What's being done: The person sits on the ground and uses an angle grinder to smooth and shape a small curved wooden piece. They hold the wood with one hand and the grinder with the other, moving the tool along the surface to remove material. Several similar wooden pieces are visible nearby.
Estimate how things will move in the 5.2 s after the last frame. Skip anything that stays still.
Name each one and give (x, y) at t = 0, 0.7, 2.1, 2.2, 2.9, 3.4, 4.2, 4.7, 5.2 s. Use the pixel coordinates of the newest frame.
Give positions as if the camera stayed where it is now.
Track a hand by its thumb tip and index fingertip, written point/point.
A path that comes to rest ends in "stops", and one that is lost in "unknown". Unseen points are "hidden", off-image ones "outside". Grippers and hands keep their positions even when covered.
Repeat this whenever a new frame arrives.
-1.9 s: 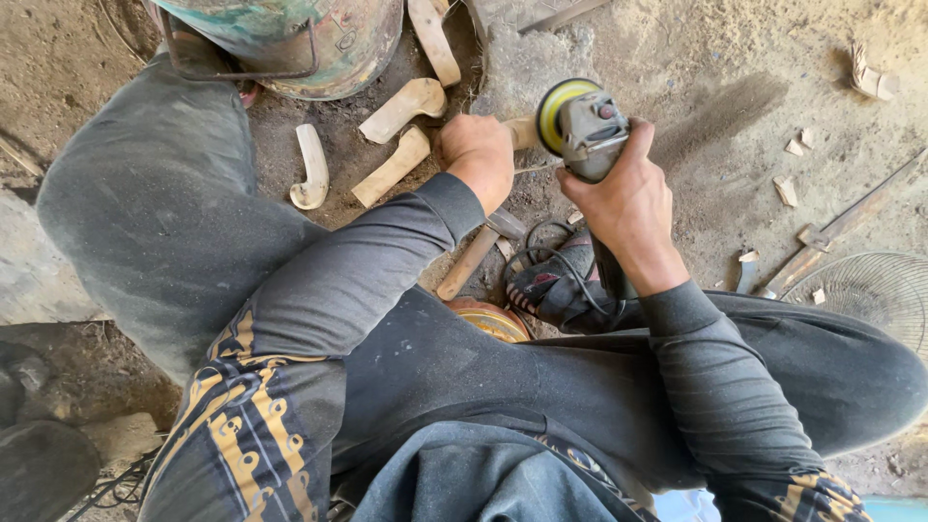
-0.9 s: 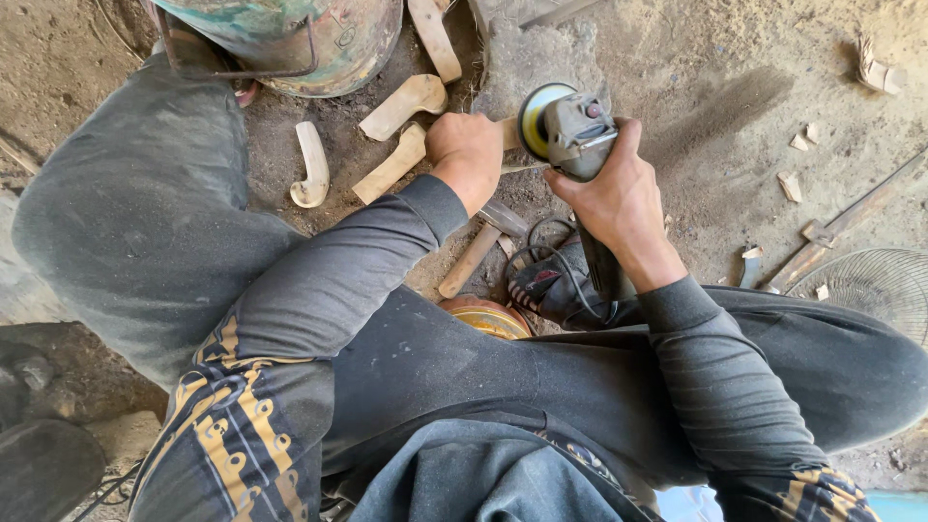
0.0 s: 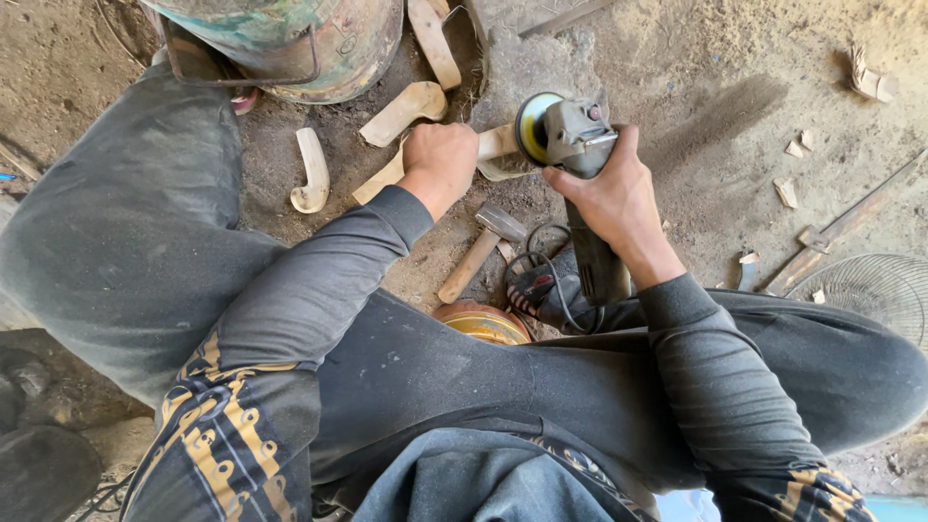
left hand: (458, 152)/(458, 154) (455, 155)/(455, 150) (465, 145)/(465, 149) (463, 151)/(463, 156) (471, 159)/(473, 164) (469, 163)/(471, 167) (473, 162)/(471, 168) (472, 157)/(474, 165) (463, 150)/(462, 155)
right hand: (552, 173)/(613, 140) (549, 176)/(613, 129) (547, 181)/(612, 133) (548, 178)/(614, 132) (546, 186)/(609, 126) (552, 181)/(619, 126) (544, 193)/(605, 134) (547, 191)/(613, 136) (554, 187)/(618, 142)

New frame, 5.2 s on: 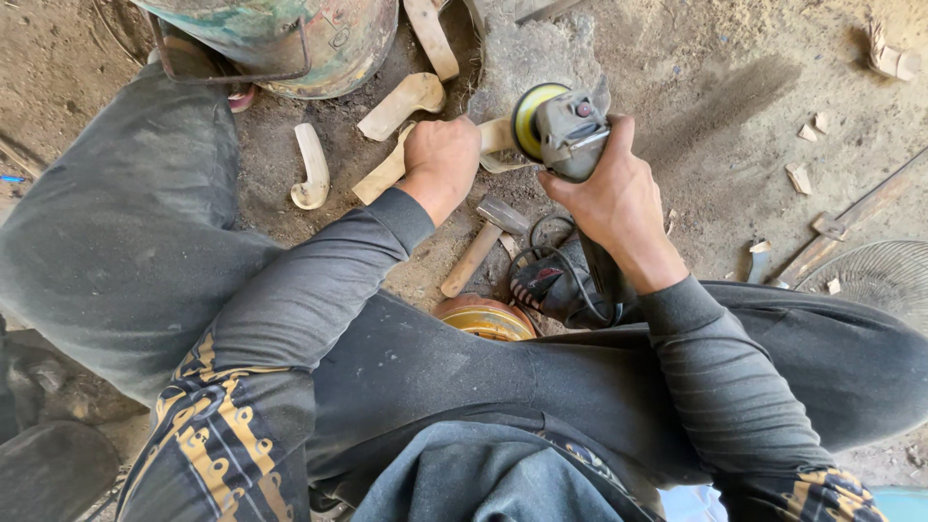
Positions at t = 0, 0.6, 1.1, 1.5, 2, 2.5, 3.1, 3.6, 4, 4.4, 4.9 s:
angle grinder with yellow disc: (574, 152) (574, 156) (577, 153) (581, 151) (582, 155) (631, 134) (658, 139) (664, 137) (658, 138) (648, 141) (612, 151)
curved wooden handle piece: (494, 135) (485, 143) (486, 145) (486, 146) (483, 149) (483, 148) (512, 120) (500, 126) (488, 140) (488, 144) (487, 148)
left hand: (459, 142)/(458, 147) (453, 160)/(452, 152) (448, 157)/(448, 155) (449, 161)/(448, 153) (457, 173)/(449, 155) (495, 187)/(488, 187) (534, 131)/(522, 131) (492, 121)/(523, 136) (490, 179)/(479, 126) (471, 157)/(462, 127) (458, 129)/(460, 134)
right hand: (549, 178)/(615, 129) (547, 182)/(611, 129) (544, 177)/(609, 125) (549, 173)/(612, 126) (553, 175)/(612, 131) (595, 143)/(660, 114) (635, 135)/(678, 126) (643, 133)/(685, 128) (631, 137)/(674, 128) (628, 142)/(665, 126) (579, 167)/(642, 121)

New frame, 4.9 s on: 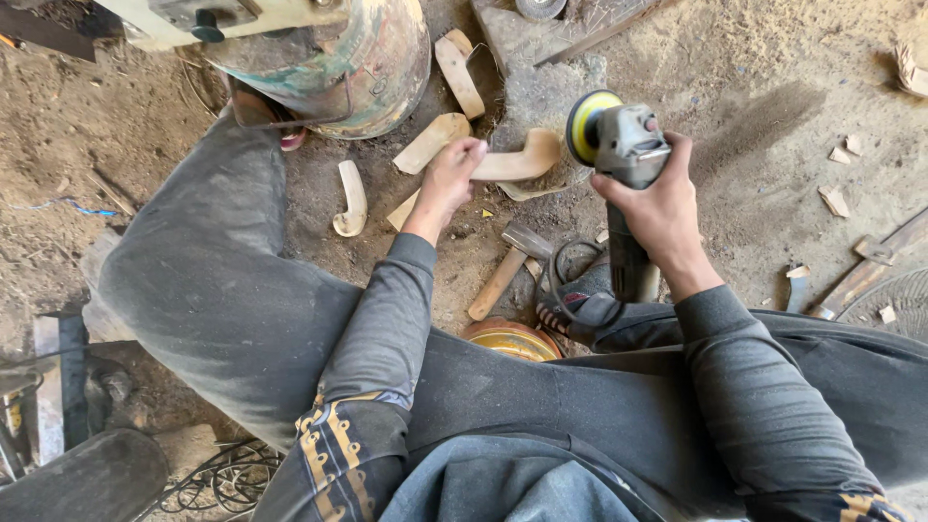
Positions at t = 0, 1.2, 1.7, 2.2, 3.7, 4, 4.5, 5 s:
angle grinder with yellow disc: (632, 164) (597, 182) (610, 151) (605, 155) (604, 145) (601, 157) (574, 185) (594, 173)
left hand: (485, 147)/(488, 151) (476, 132)/(476, 149) (478, 125)/(473, 136) stops
right hand: (599, 179)/(662, 134) (569, 206)/(631, 152) (577, 168)/(642, 122) (574, 176)/(635, 132) (571, 166)/(634, 117) (569, 176)/(630, 130) (548, 209)/(605, 154) (563, 195)/(626, 144)

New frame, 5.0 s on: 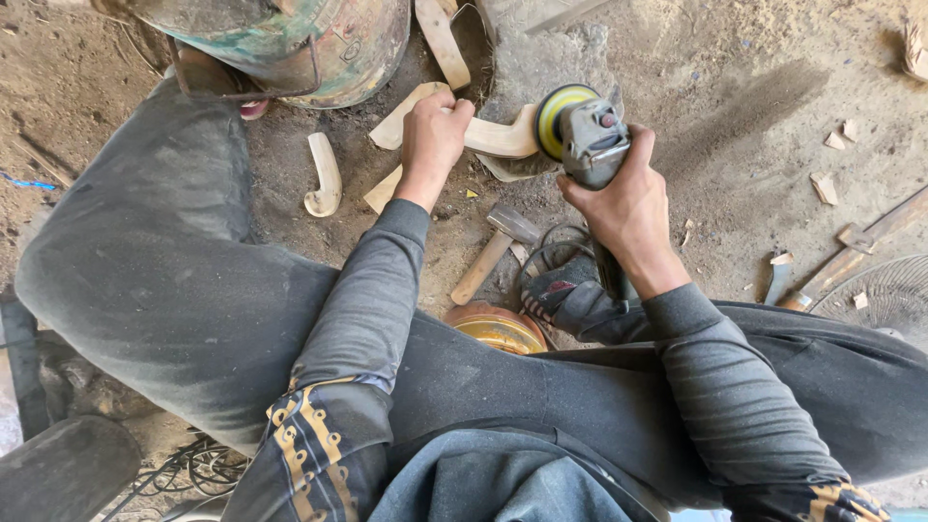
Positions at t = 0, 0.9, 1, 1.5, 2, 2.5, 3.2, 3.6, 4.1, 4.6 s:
angle grinder with yellow disc: (594, 158) (593, 147) (590, 155) (554, 177) (600, 144) (642, 133) (648, 131) (589, 161) (557, 176) (622, 158)
curved wooden handle piece: (500, 139) (497, 143) (497, 142) (485, 138) (497, 144) (506, 135) (505, 139) (494, 155) (480, 165) (505, 152)
left hand: (466, 101)/(458, 112) (463, 104)/(456, 115) (463, 104)/(455, 117) (459, 105)/(453, 121) (459, 108)/(453, 120) (514, 101)/(484, 59) (503, 179)/(472, 142) (451, 135)/(472, 172) (452, 138)/(471, 177) (450, 139)/(468, 166)
right hand: (561, 181)/(630, 127) (558, 167)/(624, 118) (557, 176)/(623, 127) (530, 204)/(590, 142) (565, 165)/(634, 117) (599, 145)/(680, 104) (604, 146)/(684, 103) (557, 184)/(626, 129) (533, 208)/(595, 141) (587, 173)/(654, 137)

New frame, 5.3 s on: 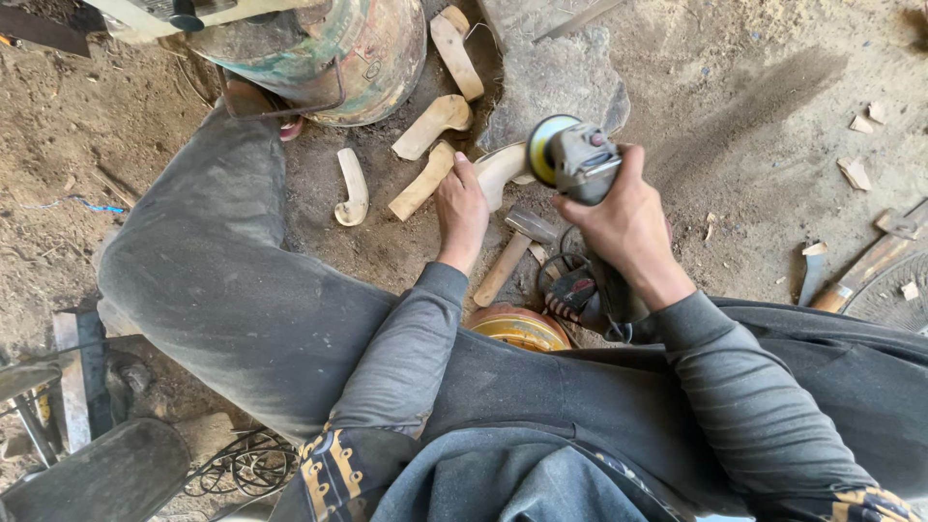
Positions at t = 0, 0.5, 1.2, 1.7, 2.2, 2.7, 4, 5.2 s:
angle grinder with yellow disc: (587, 175) (590, 172) (547, 189) (575, 177) (550, 190) (606, 168) (599, 174) (588, 172)
left hand: (461, 154)/(483, 183) (466, 151)/(491, 170) (472, 151)/(489, 163) (474, 152)/(490, 165) (473, 152)/(488, 169) (479, 149)/(481, 155) (478, 143)/(480, 152) (487, 159)/(493, 158)
right hand: (561, 201)/(618, 152) (567, 200)/(625, 144) (530, 221)/(579, 150) (553, 206)/(608, 144) (533, 220)/(581, 153) (573, 195)/(637, 138) (573, 198)/(633, 146) (568, 199)/(624, 138)

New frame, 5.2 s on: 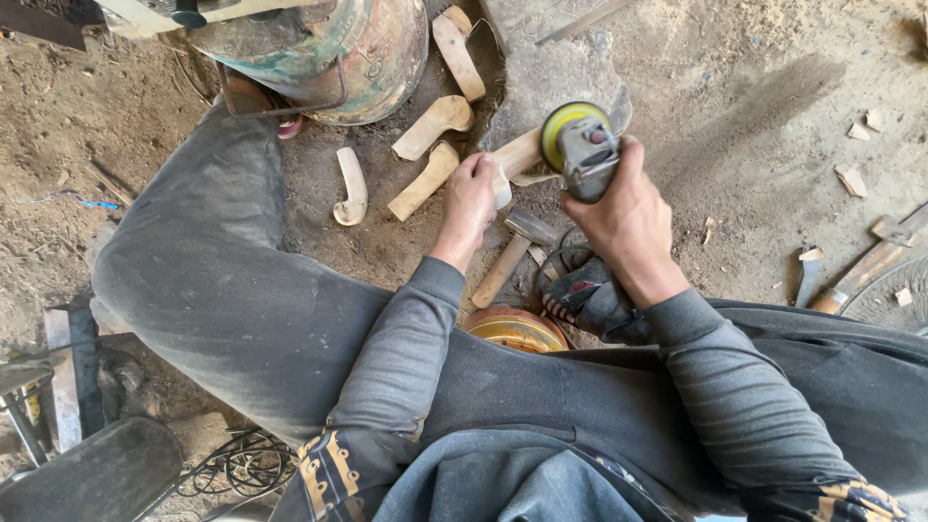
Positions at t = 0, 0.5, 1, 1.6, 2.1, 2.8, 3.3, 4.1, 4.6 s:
angle grinder with yellow disc: (589, 170) (555, 189) (610, 164) (627, 157) (556, 184) (591, 161) (582, 167) (620, 148) (649, 153)
curved wooden handle piece: (515, 157) (499, 168) (522, 154) (519, 158) (497, 170) (515, 152) (511, 158) (519, 156) (523, 183)
left hand: (487, 156)/(494, 155) (487, 152)/(490, 150) (488, 156)/(492, 155) (483, 159)/(495, 149) (478, 156)/(497, 150) (481, 158)/(497, 149) (484, 158)/(497, 147) (492, 169)/(492, 146) (512, 214)/(494, 186)
right hand: (568, 197)/(626, 136) (537, 220)/(587, 153) (581, 191)/(640, 139) (594, 180)/(662, 132) (539, 217)/(588, 148) (565, 191)/(622, 131) (562, 197)/(617, 140) (592, 175)/(657, 130) (609, 172)/(687, 127)

